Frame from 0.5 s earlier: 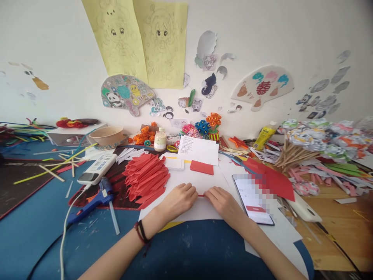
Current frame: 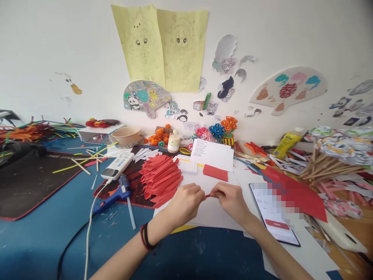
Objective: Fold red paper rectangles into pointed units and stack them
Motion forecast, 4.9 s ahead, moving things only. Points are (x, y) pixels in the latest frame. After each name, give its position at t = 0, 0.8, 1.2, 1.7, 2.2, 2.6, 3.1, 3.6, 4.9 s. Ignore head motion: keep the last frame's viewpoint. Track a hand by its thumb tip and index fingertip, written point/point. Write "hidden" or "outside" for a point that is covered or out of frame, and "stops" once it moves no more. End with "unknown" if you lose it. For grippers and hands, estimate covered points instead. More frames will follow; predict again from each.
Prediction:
red folded paper unit: (207, 196) (182, 188) (166, 198) stops
red paper rectangle: hidden hidden hidden hidden (213, 170) (215, 172) (208, 194) (210, 195) (207, 194)
left hand: (204, 197)/(200, 202) (173, 186)/(174, 190) (156, 177)/(155, 180) (155, 178)/(154, 179) (195, 187)/(192, 192) (208, 195)/(206, 198) (208, 200)/(204, 201) (203, 194)/(207, 194) (204, 210)/(210, 200)
right hand: (214, 189)/(213, 198) (211, 185)/(204, 178) (210, 184)/(202, 180) (210, 186)/(201, 183) (220, 176)/(216, 172) (228, 176)/(221, 177) (219, 200)/(214, 204) (217, 194)/(212, 191) (216, 213)/(208, 195)

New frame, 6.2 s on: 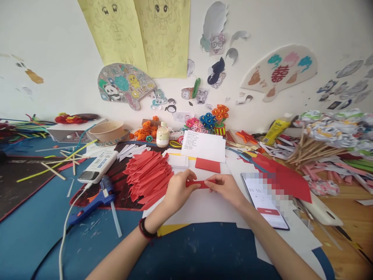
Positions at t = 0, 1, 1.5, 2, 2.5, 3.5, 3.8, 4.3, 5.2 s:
red paper rectangle: (199, 184) (199, 185) (201, 190) (197, 207) (200, 198) (200, 191) stops
left hand: (199, 185)/(195, 181) (197, 181)/(192, 184) (198, 187)/(195, 190) (207, 198)/(202, 204) (204, 188)/(201, 197) (204, 180)/(200, 191) (205, 181)/(201, 191) (206, 181)/(204, 192) (205, 181)/(201, 191)
right hand: (205, 182)/(205, 184) (210, 183)/(207, 189) (208, 186)/(208, 192) (205, 197)/(207, 203) (207, 188)/(205, 195) (207, 181)/(208, 192) (206, 183)/(208, 195) (205, 185)/(208, 196) (202, 189)/(207, 204)

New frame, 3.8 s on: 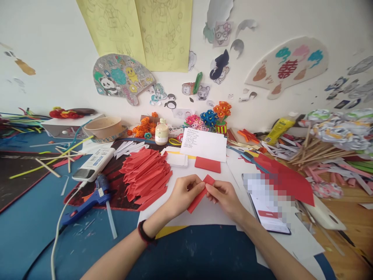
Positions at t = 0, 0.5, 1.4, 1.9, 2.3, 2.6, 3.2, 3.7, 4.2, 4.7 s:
red paper rectangle: (200, 194) (201, 196) (201, 195) (200, 192) (201, 192) (200, 191) (201, 191) (200, 191) (201, 198) (201, 203)
left hand: (206, 182)/(201, 193) (207, 183)/(204, 194) (205, 182)/(201, 193) (203, 181)/(198, 192) (204, 180)/(199, 191) (202, 180)/(197, 191) (203, 180)/(198, 191) (203, 180)/(198, 190) (206, 186)/(202, 196) (208, 191)/(202, 200)
right hand: (206, 185)/(207, 196) (205, 187)/(208, 197) (202, 191)/(206, 206) (198, 196)/(204, 212) (196, 199)/(202, 215) (194, 202)/(201, 219) (191, 208)/(199, 225) (191, 211)/(196, 219) (210, 186)/(212, 198) (215, 185)/(216, 200)

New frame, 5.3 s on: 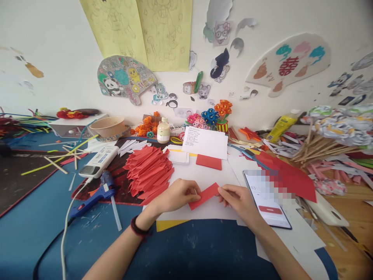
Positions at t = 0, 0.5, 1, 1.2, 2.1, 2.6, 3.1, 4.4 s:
red paper rectangle: (203, 196) (205, 178) (197, 182) (198, 185) (199, 192) stops
left hand: (203, 196)/(201, 196) (200, 184)/(198, 187) (192, 168)/(191, 166) (195, 171)/(194, 165) (194, 176)/(192, 181) (193, 179)/(192, 185) (192, 183)/(197, 181) (191, 184)/(193, 184)
right hand: (219, 188)/(220, 200) (206, 177)/(205, 175) (198, 175)/(191, 186) (197, 179)/(190, 178) (201, 180)/(204, 189) (204, 183)/(206, 189) (204, 184)/(207, 189) (205, 179)/(207, 179)

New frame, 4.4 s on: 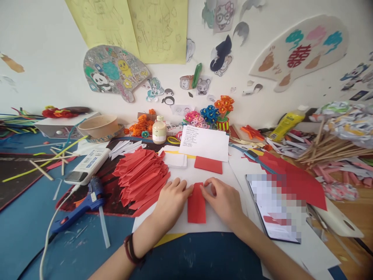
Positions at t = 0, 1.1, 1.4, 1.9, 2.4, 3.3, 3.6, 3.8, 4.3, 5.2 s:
red paper rectangle: (196, 204) (196, 206) (196, 206) (196, 206) (196, 206) (197, 206) (196, 205) (196, 209) (190, 213) (202, 203)
right hand: (204, 186)/(205, 186) (204, 189)/(194, 190) (204, 190)/(194, 187) (204, 191)/(193, 187) (205, 192)/(193, 186) (209, 204)/(201, 193) (204, 185)/(203, 188) (198, 186)/(200, 187) (194, 195)/(195, 192) (199, 190)/(200, 192)

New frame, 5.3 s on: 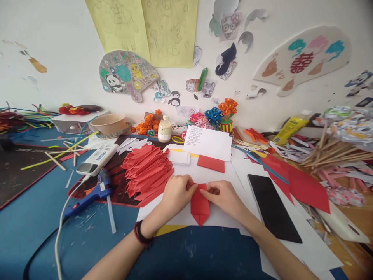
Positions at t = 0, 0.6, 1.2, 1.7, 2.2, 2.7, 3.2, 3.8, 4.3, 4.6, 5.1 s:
left hand: (194, 184)/(192, 188) (194, 185)/(194, 189) (194, 186)/(194, 190) (193, 187)/(193, 190) (193, 191)/(197, 191) (194, 190)/(199, 193) (194, 191)/(200, 188) (191, 194)/(197, 190) (191, 197)/(197, 197) stops
right hand: (201, 188)/(208, 197) (230, 181)/(235, 194) (231, 181)/(236, 193) (211, 190)/(208, 189) (206, 194)/(200, 188) stops

